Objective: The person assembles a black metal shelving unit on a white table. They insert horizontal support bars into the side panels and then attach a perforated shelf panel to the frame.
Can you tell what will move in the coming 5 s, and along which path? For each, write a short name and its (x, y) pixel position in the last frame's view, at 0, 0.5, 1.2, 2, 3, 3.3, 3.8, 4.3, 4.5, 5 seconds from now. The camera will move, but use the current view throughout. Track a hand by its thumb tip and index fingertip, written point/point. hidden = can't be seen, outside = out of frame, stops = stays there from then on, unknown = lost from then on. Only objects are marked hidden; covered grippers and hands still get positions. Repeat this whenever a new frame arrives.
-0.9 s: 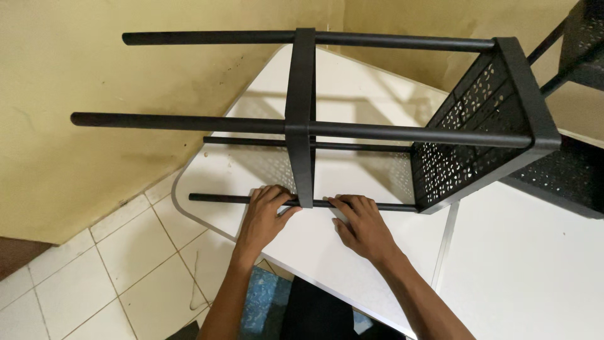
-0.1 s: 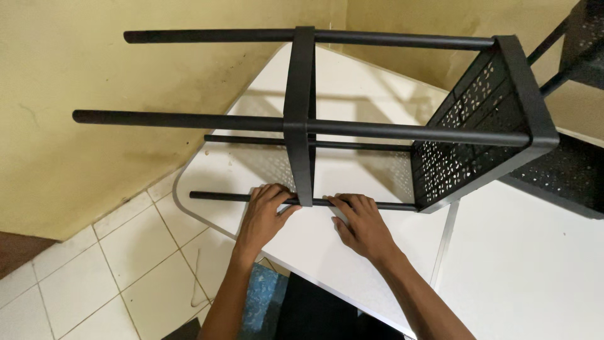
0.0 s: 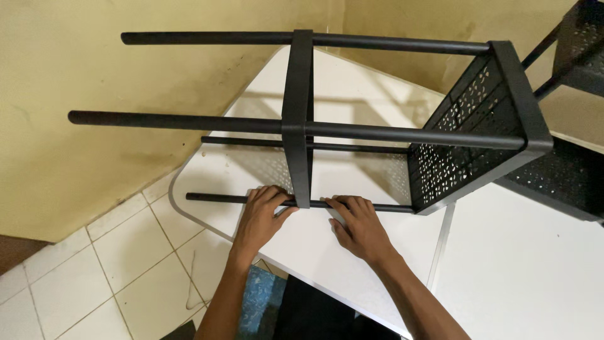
left hand: (297, 209)/(291, 197) (295, 210)/(291, 199) (299, 214)/(295, 204) (298, 215)/(295, 204) (312, 235)/(306, 225) (310, 223)/(305, 212) (313, 223)/(308, 211) (310, 223)/(306, 209) (304, 229)/(299, 214) (298, 219)/(295, 205)

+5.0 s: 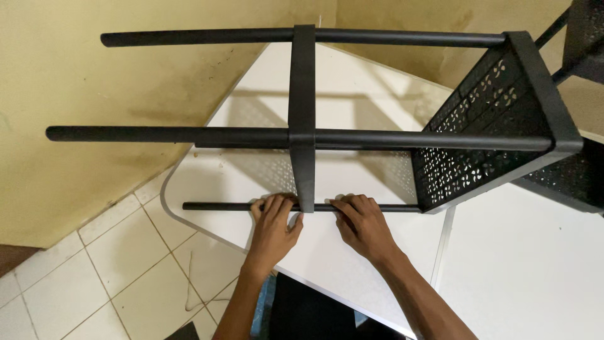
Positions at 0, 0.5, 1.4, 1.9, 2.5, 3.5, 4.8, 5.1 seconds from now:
black shelving unit frame with perforated shelves: (351, 138) (351, 142) (350, 141) (349, 142) (353, 136) (346, 130) (332, 140) (331, 140)
left hand: (301, 218)/(297, 203) (305, 218)/(296, 204) (304, 218)/(295, 205) (304, 218)/(295, 206) (300, 215)/(292, 201) (405, 206)/(403, 198) (404, 214)/(400, 205) (403, 214)/(400, 204)
right hand: (339, 217)/(331, 201) (339, 218)/(333, 204) (338, 219)/(334, 205) (339, 219)/(334, 205) (348, 216)/(344, 201) (460, 196)/(441, 214) (434, 218)/(432, 209) (436, 217)/(432, 210)

